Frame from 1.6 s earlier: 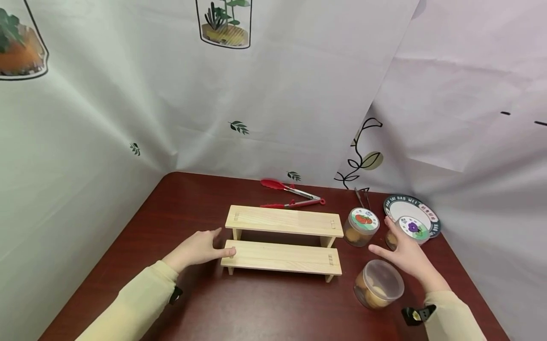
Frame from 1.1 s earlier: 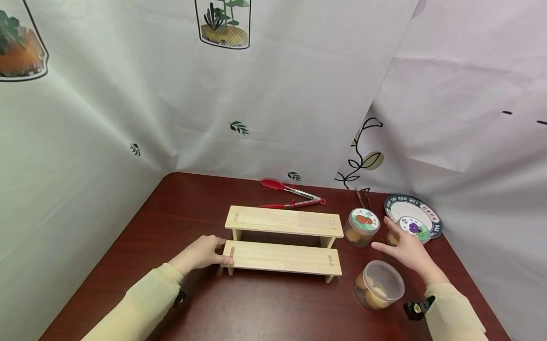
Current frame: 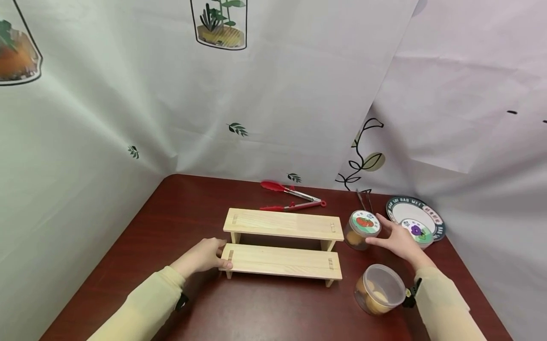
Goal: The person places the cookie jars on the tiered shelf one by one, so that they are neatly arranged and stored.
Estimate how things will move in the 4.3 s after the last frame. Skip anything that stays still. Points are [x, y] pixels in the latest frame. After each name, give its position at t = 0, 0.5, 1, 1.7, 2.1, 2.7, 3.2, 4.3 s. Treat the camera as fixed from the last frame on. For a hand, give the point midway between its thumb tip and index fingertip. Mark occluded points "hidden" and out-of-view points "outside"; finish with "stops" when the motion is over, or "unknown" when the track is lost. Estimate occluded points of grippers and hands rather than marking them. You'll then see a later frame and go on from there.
cookie jar with red strawberry lid: [362, 230] [363, 230] [363, 231] [374, 228] [375, 227] [371, 221] [355, 218] [304, 210]
right hand: [372, 228] [370, 227] [370, 228] [386, 225] [388, 224] [382, 218] [365, 213] [310, 206]

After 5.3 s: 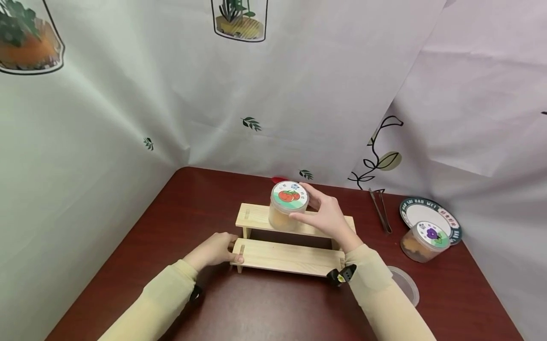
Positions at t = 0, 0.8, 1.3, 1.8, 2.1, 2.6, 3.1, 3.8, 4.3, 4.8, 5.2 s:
right hand: [291, 199] [280, 199] [280, 199] [280, 199] [283, 198] [298, 199] [317, 199] [352, 206] [370, 208] [388, 216] [405, 221]

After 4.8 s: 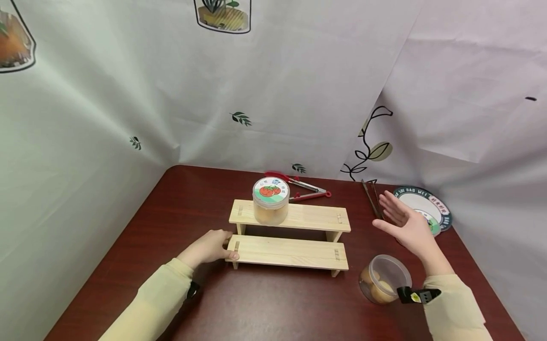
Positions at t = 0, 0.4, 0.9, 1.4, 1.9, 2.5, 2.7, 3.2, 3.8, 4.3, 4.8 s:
cookie jar with purple grape lid: [430, 224] [430, 224] [430, 224] [430, 224] [430, 224] [430, 224] [430, 224] [417, 227] [419, 230] [414, 226] [413, 228]
right hand: [379, 207] [397, 212] [412, 217] [424, 224] [439, 227] [447, 230] [446, 232] [441, 232] [433, 230] stops

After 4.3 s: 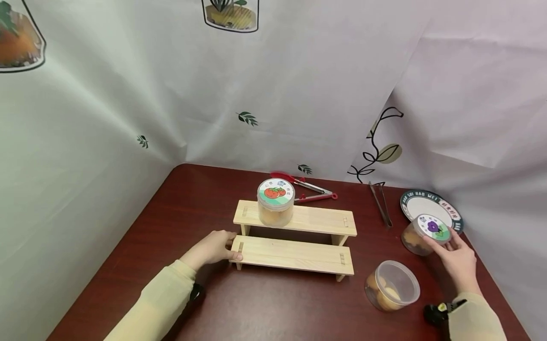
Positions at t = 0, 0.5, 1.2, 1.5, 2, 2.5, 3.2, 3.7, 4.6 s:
cookie jar with purple grape lid: [426, 235] [425, 236] [428, 234] [429, 233] [427, 227] [418, 220] [391, 215] [373, 213] [346, 211]
right hand: [443, 236] [442, 237] [446, 234] [447, 233] [447, 226] [435, 218] [403, 212] [384, 208] [355, 206]

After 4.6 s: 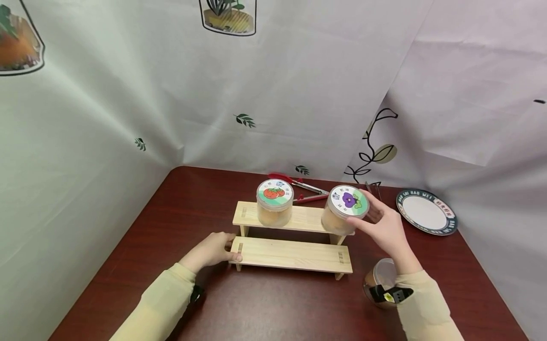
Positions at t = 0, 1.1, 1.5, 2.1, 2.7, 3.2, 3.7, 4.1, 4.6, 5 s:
cookie jar with purple grape lid: [344, 210] [324, 207] stops
right hand: [353, 205] [329, 201] [329, 201] [330, 201] [340, 204] [356, 210] [374, 227] [384, 240] [396, 250] [402, 261]

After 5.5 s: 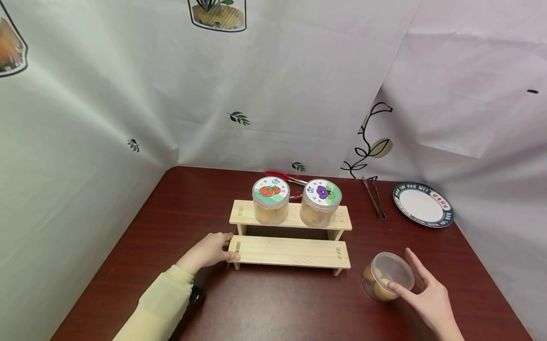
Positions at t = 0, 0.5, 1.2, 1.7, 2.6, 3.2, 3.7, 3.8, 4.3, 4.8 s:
cookie jar with plain clear lid: [387, 277] [387, 276] [386, 276] [386, 276] [388, 267] [380, 263] [365, 261] [360, 261] [342, 257] [321, 257]
right hand: [398, 267] [393, 273] [392, 272] [392, 270] [394, 263] [385, 261] [369, 260] [365, 259] [344, 254] [321, 252]

